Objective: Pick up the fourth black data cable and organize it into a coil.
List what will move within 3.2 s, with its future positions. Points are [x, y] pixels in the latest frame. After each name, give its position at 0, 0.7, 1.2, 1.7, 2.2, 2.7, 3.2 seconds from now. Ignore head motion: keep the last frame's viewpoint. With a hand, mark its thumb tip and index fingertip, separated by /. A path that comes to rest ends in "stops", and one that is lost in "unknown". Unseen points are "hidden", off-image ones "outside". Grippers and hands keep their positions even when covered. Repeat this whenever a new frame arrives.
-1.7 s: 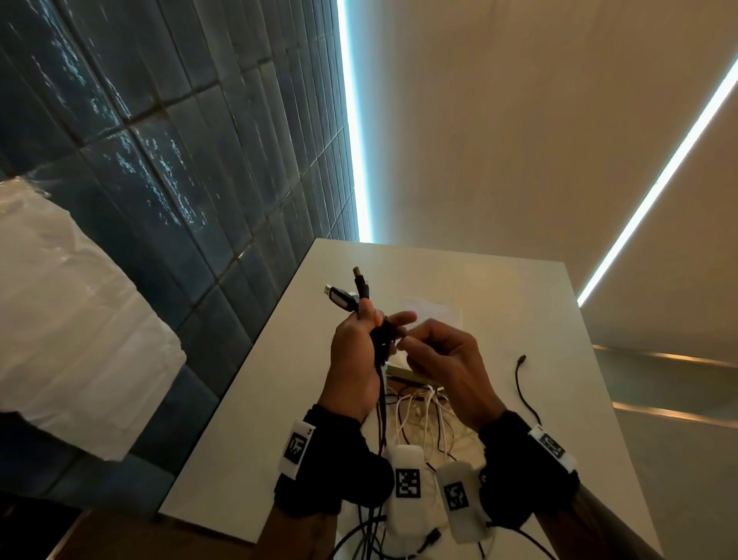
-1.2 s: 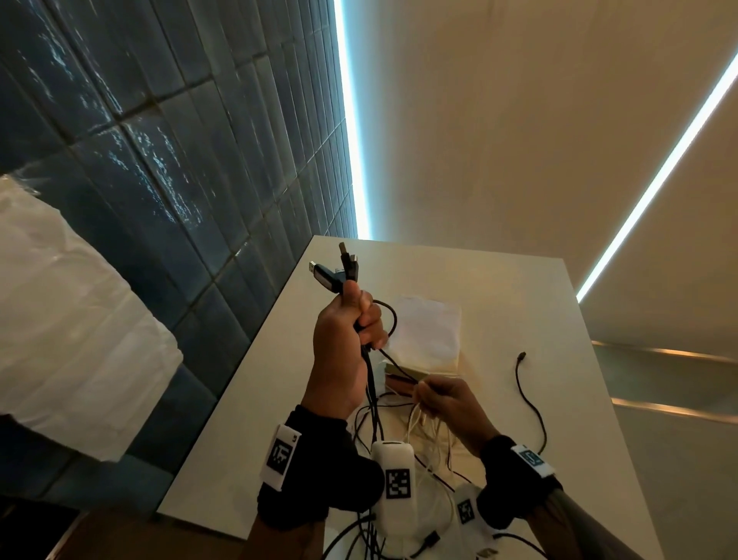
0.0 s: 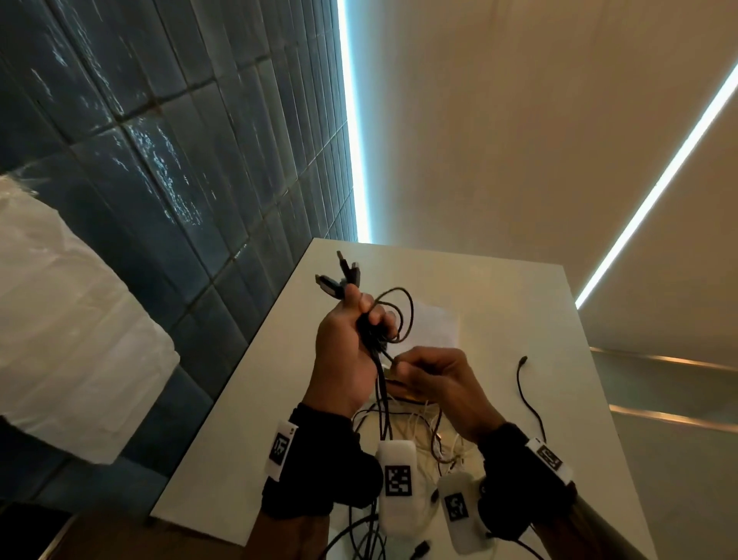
bundle of black data cables: [370, 329] [344, 329] [362, 345] [355, 329] [369, 336] hidden hidden
left hand: [351, 287]/[368, 311] [321, 283]/[339, 313] [350, 308]/[363, 332] [335, 285]/[349, 307] [355, 292]/[372, 320] unknown
right hand: [397, 362]/[395, 375] [414, 391]/[411, 409] [421, 344]/[417, 359] [399, 360]/[396, 381] [495, 426]/[505, 458] unknown

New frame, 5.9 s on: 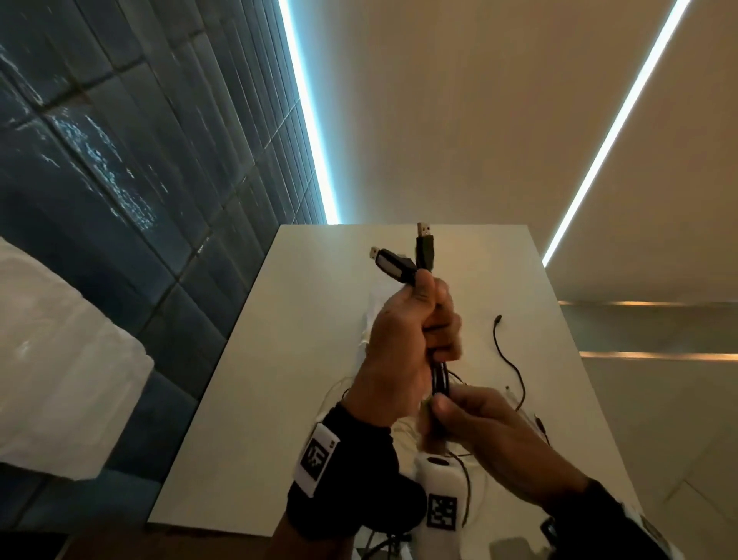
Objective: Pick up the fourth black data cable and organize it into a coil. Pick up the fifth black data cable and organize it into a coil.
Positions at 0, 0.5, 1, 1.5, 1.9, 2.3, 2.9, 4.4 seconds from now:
bundle of black data cables: [436, 346] [319, 336] [367, 329] [416, 329] [453, 336] [423, 335] [415, 334] [375, 338]
thin black data cable: [505, 446] [505, 446] [505, 446] [509, 445] [500, 384] [440, 350] [431, 360] [400, 315]
left hand: [422, 271]/[437, 302] [286, 264]/[297, 284] [344, 261]/[370, 268] [408, 279]/[423, 298] [459, 301]/[476, 324] [419, 300]/[444, 306] [411, 296]/[434, 305] [362, 299]/[375, 307]
right hand: [433, 397]/[421, 430] [534, 485]/[553, 536] [598, 492]/[585, 486] [556, 457]/[565, 466] [542, 352]/[539, 343] [438, 348]/[440, 341] [428, 336]/[412, 343] [400, 347]/[404, 372]

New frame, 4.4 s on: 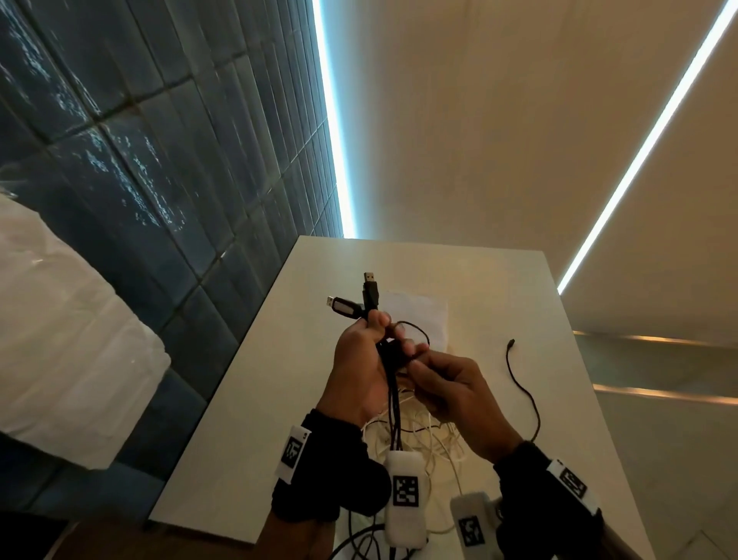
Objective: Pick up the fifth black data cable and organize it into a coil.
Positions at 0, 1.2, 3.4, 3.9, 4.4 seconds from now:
bundle of black data cables: [389, 352] [367, 350] [353, 337] hidden hidden
thin black data cable: [415, 331] [397, 340] [391, 357] hidden hidden
left hand: [379, 313]/[391, 322] [354, 310]/[366, 319] [345, 302]/[357, 312] unknown
right hand: [413, 363]/[416, 389] [418, 344]/[421, 358] [511, 414]/[511, 432] unknown

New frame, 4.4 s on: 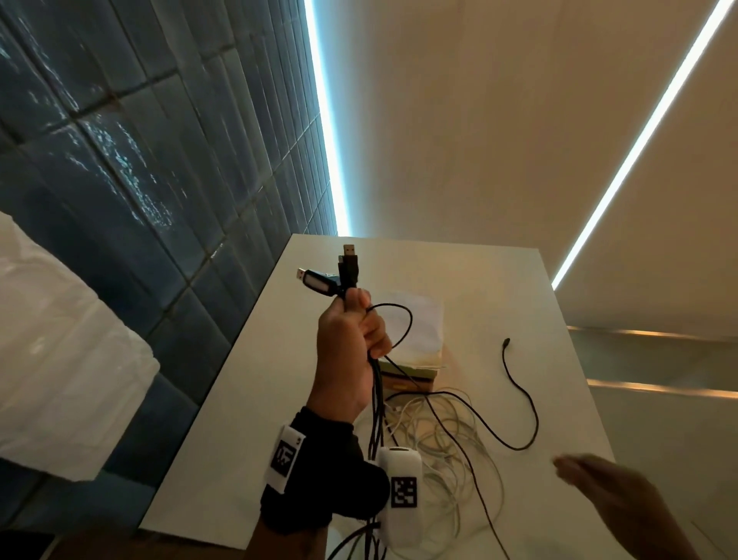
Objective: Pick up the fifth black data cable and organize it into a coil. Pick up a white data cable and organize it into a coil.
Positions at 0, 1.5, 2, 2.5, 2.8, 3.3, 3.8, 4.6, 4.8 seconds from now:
bundle of black data cables: hidden [378, 363] [288, 343] [311, 335] [322, 338] [331, 336] [332, 345] [389, 339] [375, 336]
thin black data cable: hidden [423, 493] [408, 444] [396, 418] [370, 406] [367, 408] hidden hidden hidden
white data cable: [438, 439] [438, 439] [438, 439] [438, 439] [438, 439] [421, 424] [408, 407] [414, 403] [413, 368]

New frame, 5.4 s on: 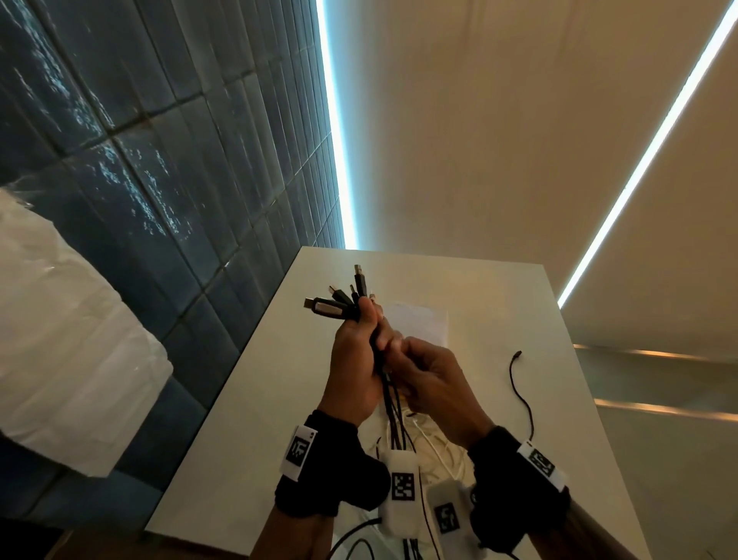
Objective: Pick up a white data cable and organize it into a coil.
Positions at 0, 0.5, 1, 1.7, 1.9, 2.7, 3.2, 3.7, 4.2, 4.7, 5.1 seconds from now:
bundle of black data cables: [377, 350] [342, 358] [355, 356] [353, 346] [352, 344] [352, 347] [338, 344] [336, 353] [353, 351] [337, 350] [333, 349]
white data cable: [424, 436] [374, 380] [388, 332] [371, 324] [369, 324] [360, 320] [359, 313] [357, 322] [372, 313] [357, 318] [352, 316]
left hand: [366, 298]/[383, 320] [326, 295]/[338, 314] [341, 313]/[360, 326] [333, 286]/[346, 305] [330, 286]/[347, 300] [340, 301]/[359, 311] [313, 282]/[325, 295] [316, 291]/[327, 308] [341, 300]/[360, 313] [318, 290]/[327, 307] [314, 290]/[325, 307]
right hand: [393, 349]/[391, 371] [403, 391]/[407, 413] [406, 333]/[406, 347] [407, 378]/[413, 401] [402, 379]/[407, 401] [383, 342]/[380, 352] [408, 393]/[408, 414] [414, 410]/[415, 427] [397, 336]/[398, 342] [415, 385]/[413, 407] [415, 398]/[419, 419]

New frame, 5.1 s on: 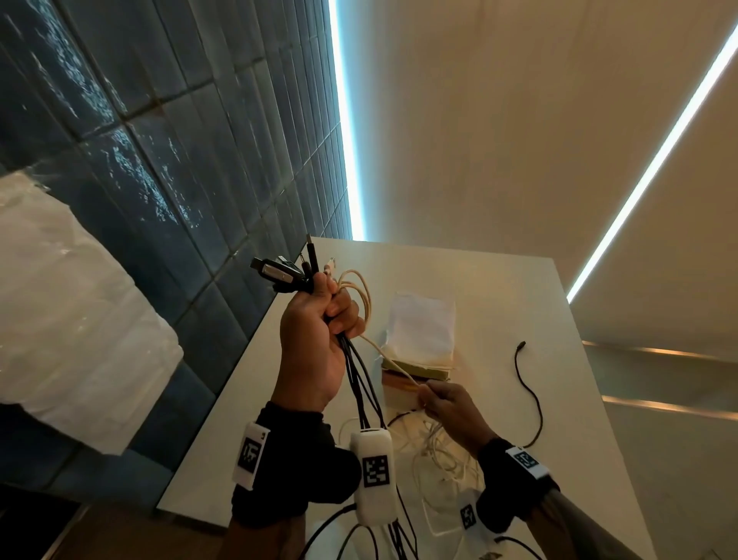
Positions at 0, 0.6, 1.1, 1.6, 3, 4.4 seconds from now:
bundle of black data cables: [341, 335] [370, 348] [365, 335] [353, 340] [353, 330] [359, 325]
white data cable: [362, 300] [385, 313] [386, 301] [374, 306] [371, 294] [379, 293]
left hand: [324, 276]/[334, 294] [361, 292]/[382, 306] [346, 277]/[356, 294] [339, 283]/[349, 299] [333, 270]/[344, 289] [338, 271]/[351, 286]
right hand: [421, 387]/[425, 408] [408, 326]/[404, 331] [423, 372]/[423, 393] [426, 382]/[426, 398] [435, 389]/[435, 409] [426, 383]/[424, 407]

